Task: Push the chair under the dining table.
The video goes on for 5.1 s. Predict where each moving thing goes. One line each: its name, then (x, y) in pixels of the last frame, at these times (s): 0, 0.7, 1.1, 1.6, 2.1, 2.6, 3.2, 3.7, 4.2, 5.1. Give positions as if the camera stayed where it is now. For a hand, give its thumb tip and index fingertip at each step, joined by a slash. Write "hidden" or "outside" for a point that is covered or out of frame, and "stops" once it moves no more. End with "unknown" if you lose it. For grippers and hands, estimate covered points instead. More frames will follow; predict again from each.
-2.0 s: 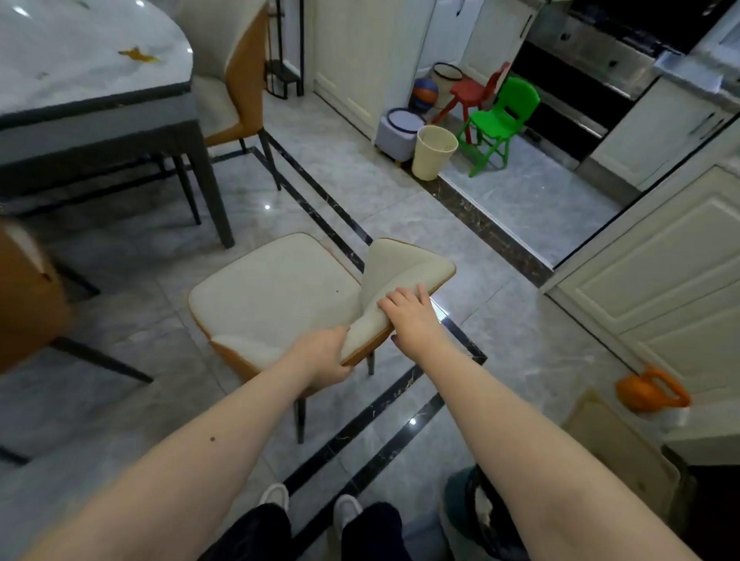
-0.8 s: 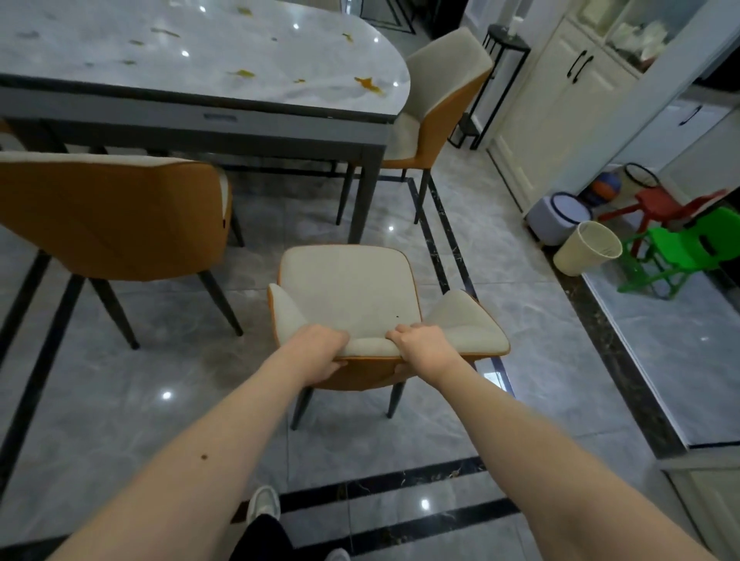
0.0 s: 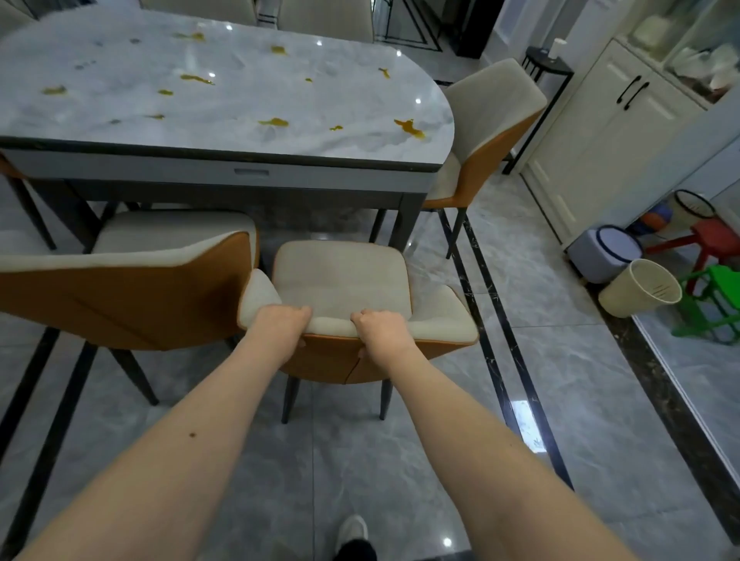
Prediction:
beige and orange dining chair: (343, 310) (335, 282) (333, 284) (330, 286) (334, 275) (336, 267) (340, 270) stops
left hand: (303, 333)/(303, 314) (276, 282)/(276, 267) (278, 289)/(278, 271) (278, 288)/(278, 279) (286, 264)/(287, 256) (297, 260)/(293, 248) (303, 265)/(301, 254) (302, 267)/(300, 255) (310, 266)/(307, 253) (308, 271)/(308, 249)
right hand: (364, 343)/(357, 321) (333, 293)/(324, 273) (378, 309)/(378, 280) (391, 297)/(380, 279) (391, 276)/(384, 258) (398, 266)/(391, 254) (403, 269)/(397, 258) (406, 269)/(397, 259) (410, 266)/(400, 253) (408, 271)/(400, 254)

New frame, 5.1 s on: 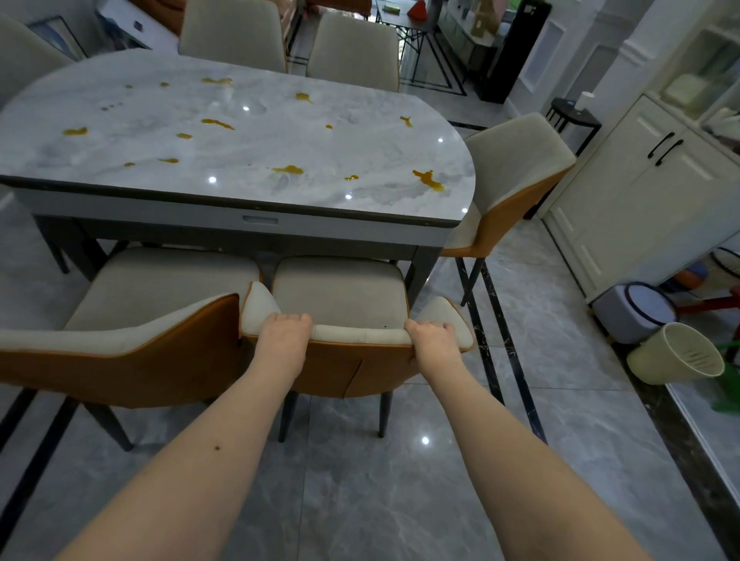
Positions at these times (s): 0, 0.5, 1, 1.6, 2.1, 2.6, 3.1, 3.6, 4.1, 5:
beige and orange dining chair: (145, 338) (145, 338) (145, 338) (145, 338) (117, 338) (136, 332) (148, 330) (162, 322) (164, 313) (166, 308)
left hand: (301, 347)/(304, 321) (297, 334)/(303, 316) (296, 325)/(304, 305) (299, 332)/(306, 306) (238, 334)/(241, 303) outside outside outside outside outside
right hand: (415, 352)/(407, 330) (416, 343)/(407, 325) (415, 334)/(406, 313) (416, 336)/(408, 313) (325, 343)/(317, 309) (66, 394)/(61, 340) (53, 365)/(62, 332) (99, 336)/(103, 312) (102, 318)/(104, 299) (108, 309)/(112, 290)

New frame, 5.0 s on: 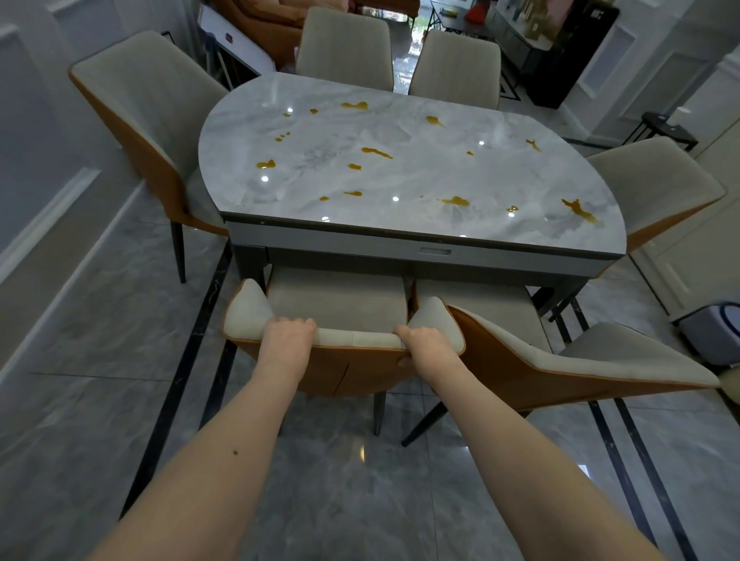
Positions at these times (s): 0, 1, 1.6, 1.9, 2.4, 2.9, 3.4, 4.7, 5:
beige and orange dining chair: (341, 333) (344, 338) (343, 341) (343, 341) (343, 342) (343, 342) (343, 341) (417, 310) (417, 310)
left hand: (296, 351)/(305, 326) (297, 355)/(304, 331) (299, 358)/(306, 336) (297, 357)/(305, 337) (298, 358)/(305, 338) (298, 357)/(305, 337) (298, 361)/(306, 338) (739, 362)/(736, 349) outside
right hand: (402, 357)/(394, 337) (402, 368)/(395, 341) (403, 371)/(396, 347) (403, 372)/(396, 348) (402, 372)/(395, 347) (402, 372)/(395, 345) (401, 373)/(395, 345) outside outside

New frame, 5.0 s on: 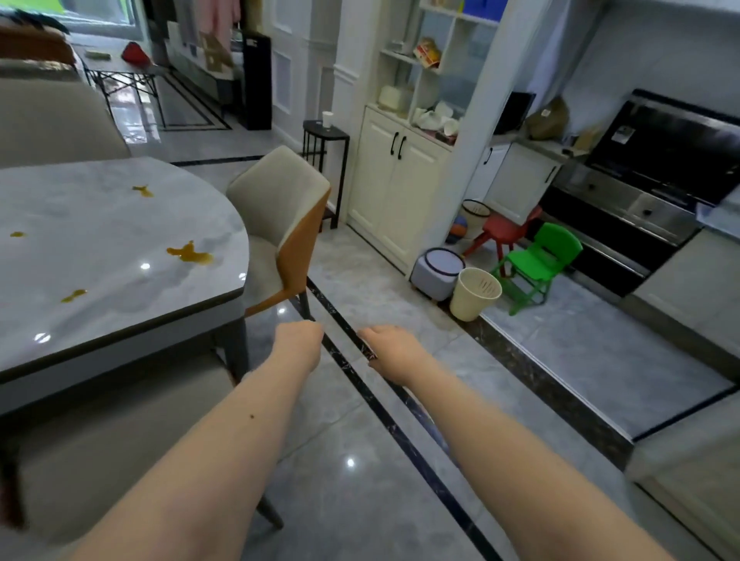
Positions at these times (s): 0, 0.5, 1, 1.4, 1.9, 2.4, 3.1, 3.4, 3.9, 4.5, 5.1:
beige and orange dining chair: (277, 231) (277, 231) (277, 231) (277, 231) (285, 209) (277, 221) (272, 227) (268, 228) (261, 230) stops
left hand: (312, 344)/(312, 336) (391, 267)/(392, 267) (361, 200)/(359, 200) (327, 168)/(317, 166) (325, 168)/(307, 173) (322, 179)/(306, 184) (321, 187)/(311, 188) (318, 190)/(308, 189) (309, 192)/(298, 189) stops
right hand: (368, 357)/(359, 328) (441, 269)/(434, 251) (401, 200)/(390, 187) (344, 164)/(331, 155) (319, 159)/(302, 156) (307, 161)/(299, 163) (297, 162)/(288, 165) (295, 166)/(284, 167) (287, 166)/(278, 167) stops

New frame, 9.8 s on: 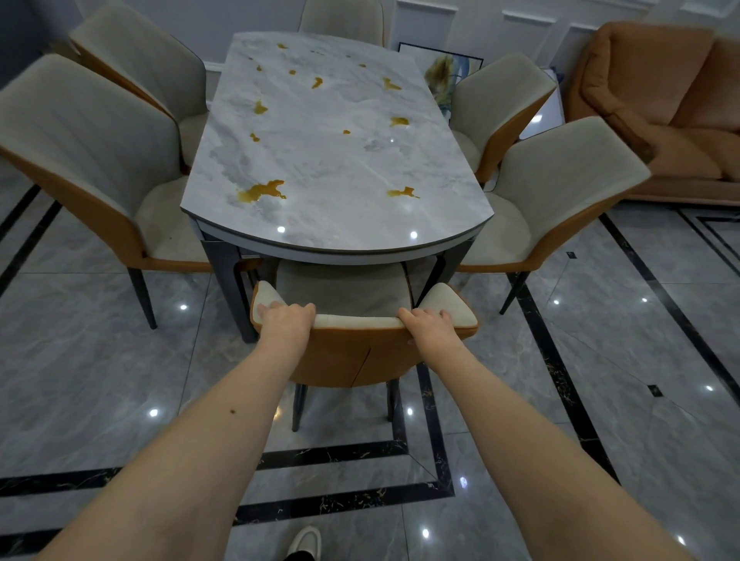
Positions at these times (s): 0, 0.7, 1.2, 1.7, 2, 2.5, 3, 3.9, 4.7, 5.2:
beige and orange dining chair: (354, 325) (353, 326) (352, 325) (321, 330) stops
beige and orange dining chair: (549, 197) (549, 197) (549, 197) (549, 197) (549, 197) (549, 197) (549, 197) (555, 187) (542, 194) (529, 193)
left hand: (299, 336)/(305, 315) (296, 332)/(306, 310) (294, 330)/(303, 307) (484, 331)/(471, 301) (589, 312)/(571, 294) (656, 231)/(640, 223) (676, 171)/(656, 163) (640, 157)/(604, 165) (615, 170)/(607, 168) (601, 169)/(591, 167)
right hand: (410, 343)/(397, 315) (410, 341)/(397, 317) (411, 337)/(398, 317) (510, 327)/(500, 302) (635, 313)/(624, 289) (709, 238)/(700, 221) (709, 181)/(698, 167) (618, 143)/(598, 138) (597, 142)/(587, 141) (583, 140)/(574, 142)

